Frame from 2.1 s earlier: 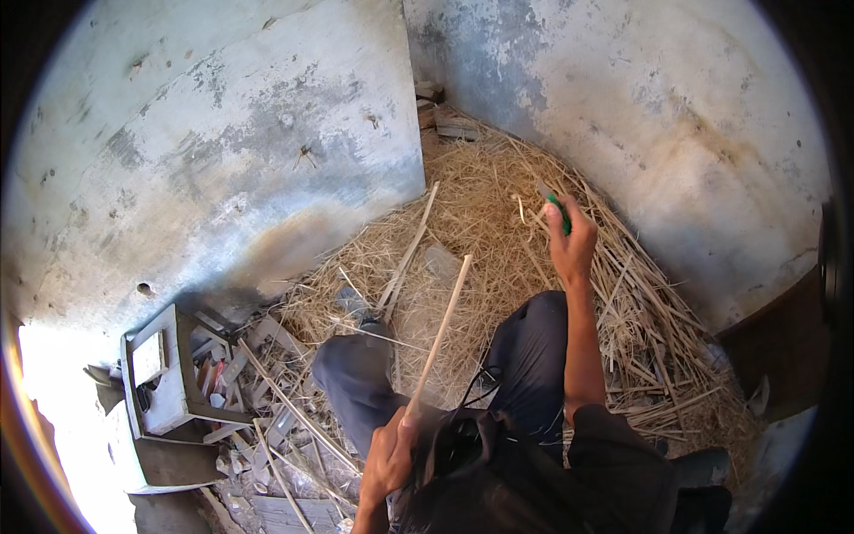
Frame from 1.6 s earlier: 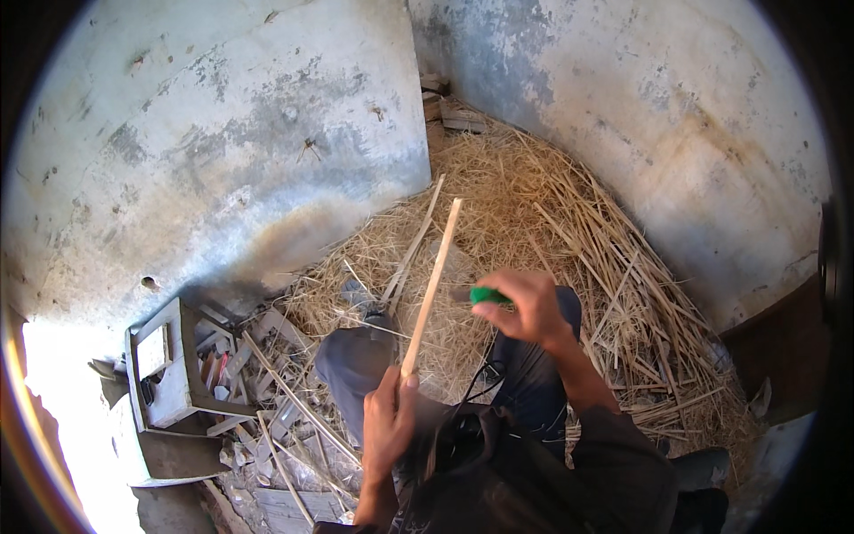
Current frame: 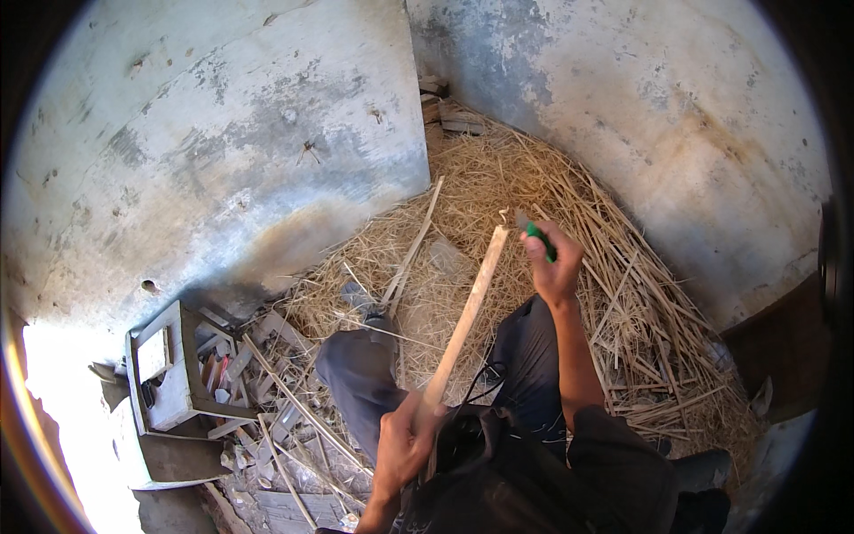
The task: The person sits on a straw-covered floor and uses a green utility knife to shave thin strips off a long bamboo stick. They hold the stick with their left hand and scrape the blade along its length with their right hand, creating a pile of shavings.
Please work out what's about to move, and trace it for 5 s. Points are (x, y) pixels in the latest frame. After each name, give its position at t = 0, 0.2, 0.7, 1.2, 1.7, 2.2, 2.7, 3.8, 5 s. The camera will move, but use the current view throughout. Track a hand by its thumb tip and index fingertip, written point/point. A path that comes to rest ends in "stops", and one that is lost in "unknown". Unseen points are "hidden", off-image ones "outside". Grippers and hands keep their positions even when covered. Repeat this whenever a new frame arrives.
long bamboo stick: (458, 336) (442, 320) (443, 303) (446, 304) (427, 318) (436, 305) (436, 309) (436, 307) (432, 330)
green utility knife: (535, 234) (492, 297) (451, 347) (459, 333) (491, 291) (444, 350) (453, 335) (447, 345) (463, 338)
left hand: (438, 403)/(428, 408) (423, 394)/(424, 398) (421, 383)/(427, 387) (417, 392)/(429, 388) (401, 392)/(413, 415) (404, 378)/(422, 411) (405, 385)/(424, 409) (422, 376)/(425, 384) (426, 387)/(411, 398)
right hand: (520, 244)/(521, 239) (481, 309)/(488, 292) (443, 363)/(452, 337) (453, 344)/(467, 317) (478, 302)/(485, 285) (435, 366)/(448, 339) (446, 348)/(461, 324) (439, 359)/(451, 333) (455, 348)/(465, 325)

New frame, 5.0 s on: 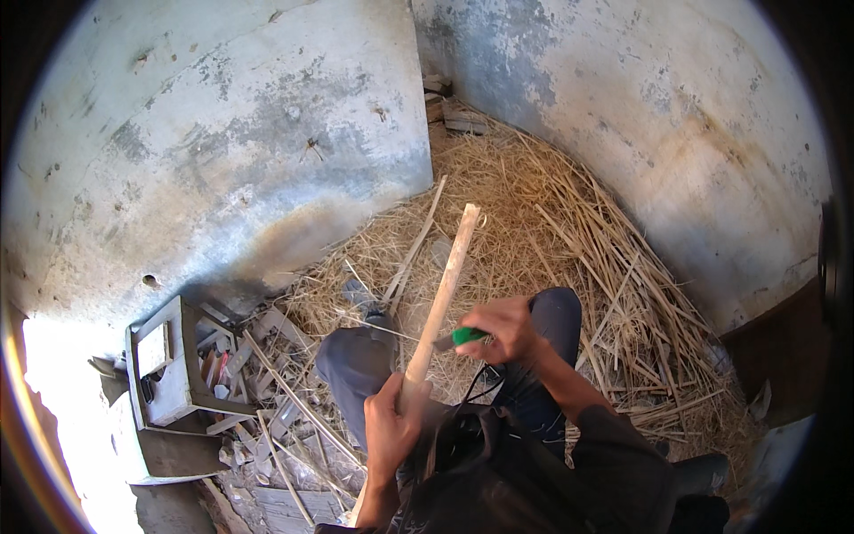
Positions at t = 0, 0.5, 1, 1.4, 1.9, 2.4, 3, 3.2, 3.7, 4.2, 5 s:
long bamboo stick: (432, 328) (439, 310) (442, 308) (435, 341) (421, 334) (441, 342) (426, 329) (427, 329) (431, 342) (431, 329) (415, 307)
green utility knife: (463, 336) (451, 345) (463, 320) (503, 246) (508, 235) (509, 255) (502, 245) (492, 255) (490, 244) (491, 246) (434, 328)
left hand: (426, 385)/(410, 396) (436, 375)/(418, 387) (434, 383)/(419, 394) (425, 405)/(416, 410) (399, 381)/(427, 410) (419, 369)/(439, 391) (421, 350)/(432, 356) (422, 348)/(431, 353) (436, 373)/(432, 356) (415, 374)/(433, 378) (408, 354)/(422, 362)
right hand: (456, 346)/(466, 323) (443, 363)/(453, 335) (451, 336)/(466, 311) (493, 254)/(498, 240) (505, 241)/(496, 229) (474, 267)/(464, 260) (479, 256)/(473, 234) (462, 265)/(460, 230) (456, 260)/(459, 229) (463, 255)/(475, 209) (433, 344)/(430, 321)

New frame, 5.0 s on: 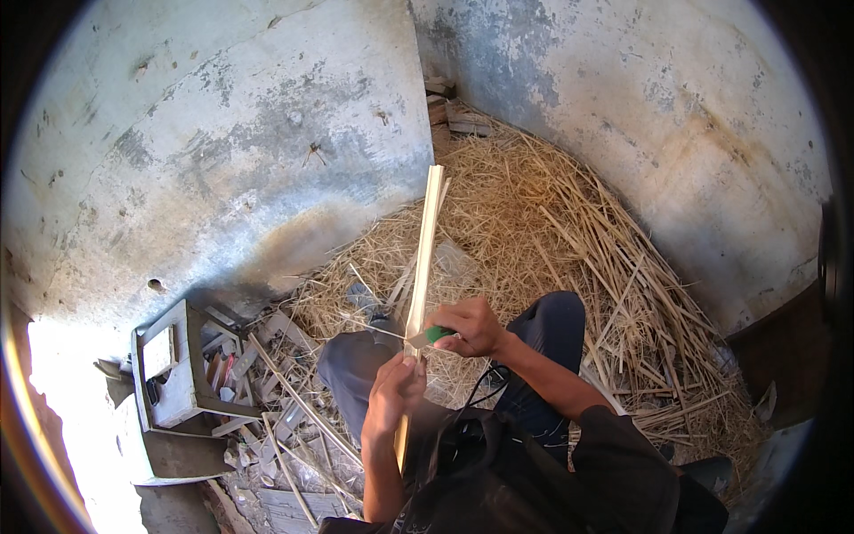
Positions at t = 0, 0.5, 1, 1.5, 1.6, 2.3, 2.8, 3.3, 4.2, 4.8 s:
long bamboo stick: (416, 312) (415, 312) (411, 299) (426, 331) (440, 336) (410, 303) (413, 302) (419, 308) (466, 334) (427, 312)
green utility knife: (435, 334) (435, 332) (431, 327) (475, 250) (500, 237) (430, 332) (438, 317) (458, 319) (516, 250) (446, 339)
left hand: (409, 359)/(423, 367) (410, 359)/(422, 374) (401, 355)/(414, 375) (410, 389)/(416, 405) (412, 393)/(418, 409) (404, 364)/(412, 375) (404, 374)/(416, 384) (411, 370)/(414, 382) (437, 396)/(445, 410) (423, 369)/(429, 381)
right hand: (434, 349)/(431, 326) (429, 348)/(429, 324) (423, 342)/(428, 318) (468, 263)/(474, 253) (489, 246)/(487, 242) (423, 348)/(430, 326) (438, 306)/(444, 293) (452, 331)/(450, 311) (503, 255)/(496, 255) (438, 359)/(440, 334)

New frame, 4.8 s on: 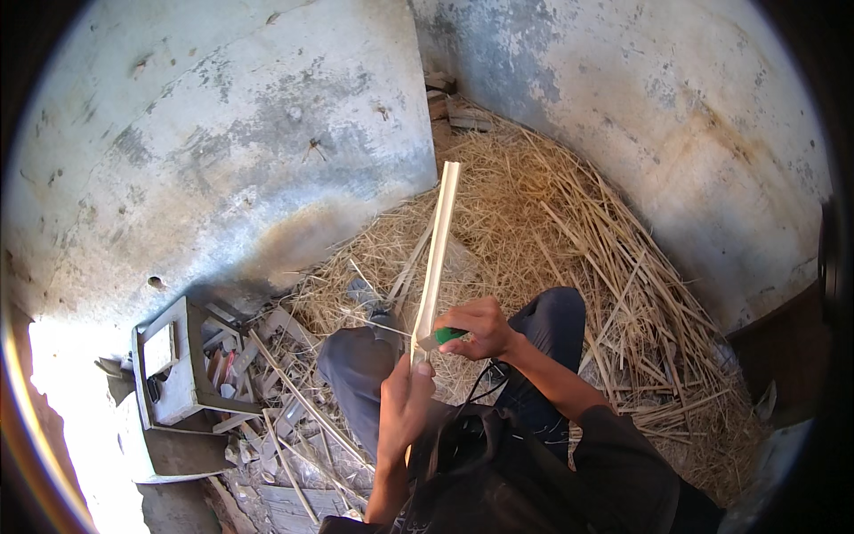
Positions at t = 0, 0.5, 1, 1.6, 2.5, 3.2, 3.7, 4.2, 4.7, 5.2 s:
long bamboo stick: (427, 307) (421, 308) (423, 310) (414, 334) (427, 313) (428, 317) (426, 311) (426, 312) (425, 313) (458, 356)
green utility knife: (446, 335) (441, 332) (444, 334) (503, 270) (447, 334) (468, 294) (445, 330) (446, 329) (445, 329) (548, 211)
left hand: (423, 365)/(429, 377) (417, 363)/(425, 381) (418, 371)/(425, 389) (408, 385)/(416, 401) (416, 372)/(424, 393) (416, 371)/(424, 388) (418, 366)/(426, 383) (417, 369)/(423, 390) (415, 371)/(421, 395) (426, 408)/(431, 423)
right hand: (438, 355)/(440, 329) (434, 348)/(440, 325) (435, 351)/(445, 324) (495, 276)/(493, 270) (439, 348)/(449, 323) (461, 306)/(462, 290) (438, 346)/(444, 324) (438, 346)/(446, 320) (438, 344)/(448, 320) (535, 224)/(526, 223)

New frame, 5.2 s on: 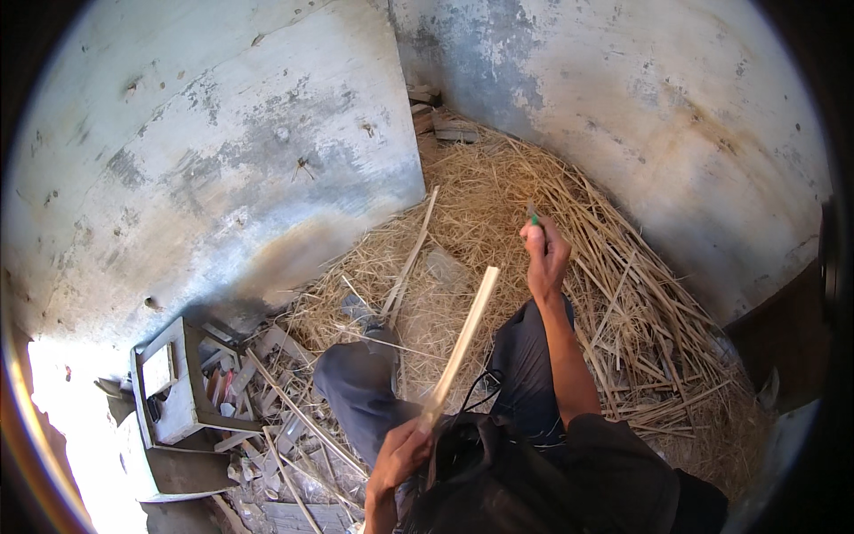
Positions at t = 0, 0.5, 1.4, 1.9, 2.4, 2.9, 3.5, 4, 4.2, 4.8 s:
long bamboo stick: (452, 366) (423, 347) (447, 307) (467, 316) (507, 336) (470, 350) (359, 291) (472, 338) (435, 333) (437, 333)
green utility knife: (535, 220) (475, 287) (531, 351) (495, 339) (534, 365) (496, 375) (369, 302) (398, 271) (495, 205) (490, 244)
left hand: (422, 417)/(428, 432) (413, 402)/(414, 413) (576, 405)/(574, 401) (597, 452)/(605, 443) (591, 480)/(614, 474) (581, 481)/(603, 472) (531, 395)/(546, 371) (464, 350)/(464, 340) (429, 352)/(424, 351) (429, 377)/(428, 370)
right hand: (523, 234)/(515, 233) (450, 300)/(455, 276) (516, 366)/(522, 337) (480, 353)/(479, 326) (519, 372)/(517, 356) (489, 380)/(486, 358) (375, 315)/(363, 287) (391, 289)/(379, 247) (471, 217)/(469, 190) (460, 258)/(452, 239)

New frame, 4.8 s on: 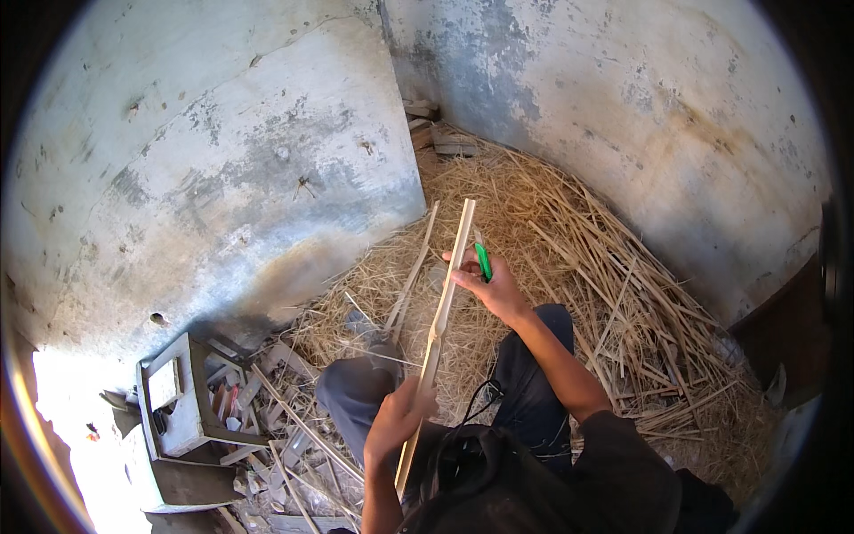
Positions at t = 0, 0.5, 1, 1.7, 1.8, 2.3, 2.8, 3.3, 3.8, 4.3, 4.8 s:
long bamboo stick: (434, 347) (424, 338) (414, 331) (416, 339) (412, 337) (408, 340) (407, 343) (404, 361) (407, 328) stops
green utility knife: (483, 258) (467, 281) (440, 314) (454, 294) (444, 312) (437, 322) (438, 312) (453, 288) (428, 335) stops
left hand: (428, 391)/(427, 384) (420, 349)/(432, 358) (412, 348)/(427, 361) (408, 369)/(418, 392) (406, 365)/(417, 389) (404, 362)/(411, 382) (404, 371)/(410, 391) (404, 387)/(406, 397) (412, 366)/(405, 373) (414, 361)/(407, 367) (413, 368)/(410, 375)
right hand: (453, 274)/(446, 255) (448, 290)/(442, 277) (434, 328)/(434, 306) (443, 307)/(445, 288) (436, 324)/(435, 304) (430, 335)/(429, 317) (431, 321)/(434, 302) (443, 296)/(445, 286) (424, 349)/(429, 332) (421, 350)/(428, 333) (422, 340)/(432, 325)

